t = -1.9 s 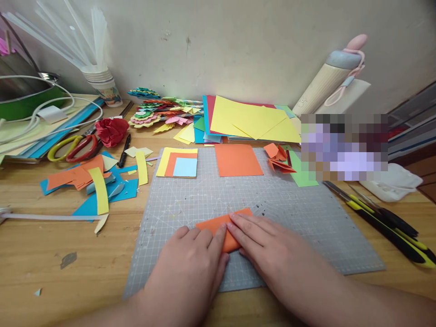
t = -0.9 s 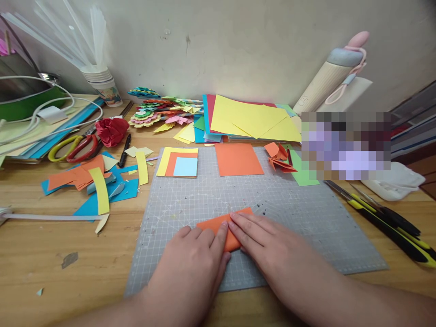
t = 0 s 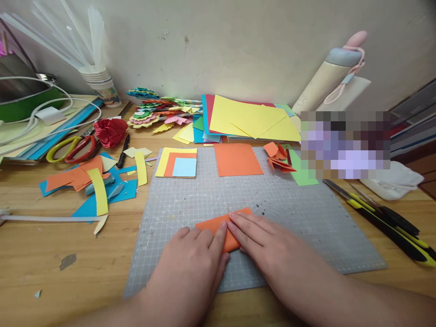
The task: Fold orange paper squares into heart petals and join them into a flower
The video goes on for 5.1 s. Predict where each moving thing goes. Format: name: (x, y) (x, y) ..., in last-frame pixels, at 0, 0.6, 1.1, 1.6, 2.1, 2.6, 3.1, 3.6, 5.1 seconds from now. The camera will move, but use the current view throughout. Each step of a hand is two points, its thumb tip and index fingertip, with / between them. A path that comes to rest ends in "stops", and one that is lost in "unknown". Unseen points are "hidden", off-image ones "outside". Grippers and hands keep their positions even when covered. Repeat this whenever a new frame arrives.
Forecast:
left hand: (220, 250)/(224, 231) (210, 258)/(214, 236) (213, 256)/(216, 235) (204, 234)/(223, 220) (203, 236)/(223, 216) (202, 234)/(223, 217) (206, 235)/(224, 217) (208, 237)/(224, 218) (208, 232)/(226, 218)
right hand: (257, 244)/(228, 225) (257, 244)/(229, 227) (258, 242)/(229, 227) (241, 244)/(228, 228) (239, 267)/(229, 249) (293, 242)/(284, 250) (261, 282)/(238, 267) (243, 293)/(217, 271) (289, 262)/(282, 278)

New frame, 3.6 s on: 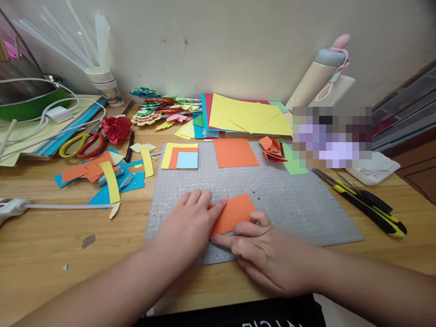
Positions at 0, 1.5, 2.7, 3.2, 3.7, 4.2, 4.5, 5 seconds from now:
left hand: (210, 219)/(224, 203) (211, 214)/(226, 202) (222, 242)/(234, 238) (202, 247)/(223, 238) (180, 260)/(209, 245) (188, 245)/(205, 249) (221, 227)/(210, 208) (220, 190)/(212, 190)
right hand: (241, 259)/(219, 243) (280, 234)/(275, 248) (269, 229)/(252, 228) (270, 231)/(254, 228) (270, 229)/(254, 231) (246, 212)/(239, 218) (240, 211)/(233, 203) (242, 218)/(248, 225)

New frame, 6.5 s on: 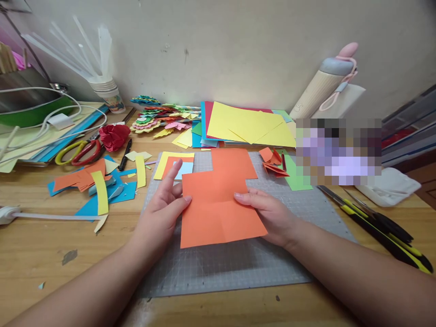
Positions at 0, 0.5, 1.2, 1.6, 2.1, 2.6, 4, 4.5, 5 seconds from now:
creased orange paper square: (219, 205) (218, 203) (212, 207) (208, 205) stops
left hand: (192, 193)/(180, 161) (188, 206)/(201, 189) (199, 223)/(200, 231) (203, 218)/(197, 231) (195, 221)/(201, 222) (191, 256)/(208, 231) (205, 263)/(213, 237) (205, 263)/(202, 239) (208, 263)/(204, 235)
right hand: (234, 197)/(223, 197) (232, 194)/(224, 186) (225, 238)/(225, 231) (229, 213)/(233, 226) (226, 212)/(227, 212) (227, 213)/(224, 215) (215, 216)/(221, 218) (213, 214)/(220, 217) (212, 213)/(219, 215)

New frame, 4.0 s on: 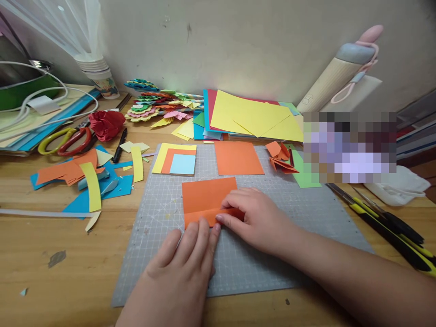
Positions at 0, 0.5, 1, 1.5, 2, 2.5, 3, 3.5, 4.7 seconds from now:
left hand: (211, 266)/(218, 236) (210, 265)/(205, 238) (212, 265)/(207, 235) (213, 259)/(215, 228) (217, 254)/(216, 218) (217, 252)/(217, 216) (218, 251)/(217, 214) (216, 253)/(216, 217) (217, 254)/(216, 218)
right hand: (220, 214)/(227, 216) (217, 211)/(225, 215) (216, 211)/(224, 213) (233, 208)/(234, 206) (237, 206)/(236, 209) (237, 206)/(235, 209) (236, 205)/(235, 209) (225, 242)/(221, 241) (233, 260)/(223, 252)

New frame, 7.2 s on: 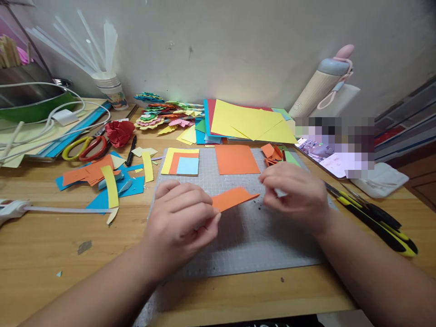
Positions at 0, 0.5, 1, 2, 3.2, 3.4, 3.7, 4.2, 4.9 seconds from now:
creased orange paper square: (225, 200) (233, 236) (241, 237) (243, 245) (224, 202) (224, 203) (224, 205) stops
left hand: (216, 208)/(214, 222) (219, 216)/(219, 224) (206, 217)/(207, 228) (211, 228)/(206, 234) (214, 204)/(209, 190) (204, 204)/(209, 192) (202, 202)/(208, 204) (207, 198)/(210, 199) (202, 202)/(207, 201)
right hand: (269, 186)/(266, 194) (239, 211)/(243, 220) (255, 196)/(259, 204) (245, 208)/(250, 219) (234, 204)/(229, 177) (235, 205)/(229, 176) (229, 254)/(217, 213) (226, 235)/(217, 211) (237, 230)/(225, 229)

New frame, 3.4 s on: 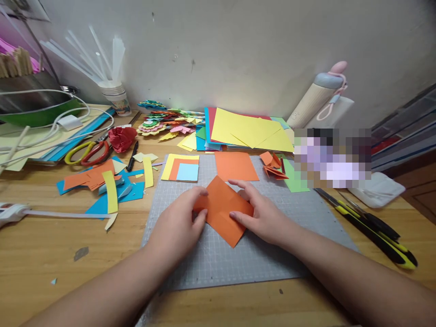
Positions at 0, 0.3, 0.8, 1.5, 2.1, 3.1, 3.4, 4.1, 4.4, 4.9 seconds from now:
creased orange paper square: (223, 210) (223, 212) (224, 213) (224, 214) (220, 214) (222, 219) (218, 216) stops
left hand: (203, 210)/(208, 199) (201, 209)/(207, 211) (206, 205)/(209, 206) (201, 209)/(207, 207) (198, 239)/(209, 235) (206, 258)/(214, 252) (215, 250)/(218, 249) (211, 255)/(223, 244) (215, 254)/(222, 248) (218, 257)/(226, 243)
right hand: (234, 212)/(228, 183) (227, 263)/(216, 220) (225, 243)/(216, 218) (236, 238)/(224, 237) (233, 238)/(225, 236) (245, 242)/(234, 242) (236, 226)/(241, 236) (231, 218)/(240, 223) stops

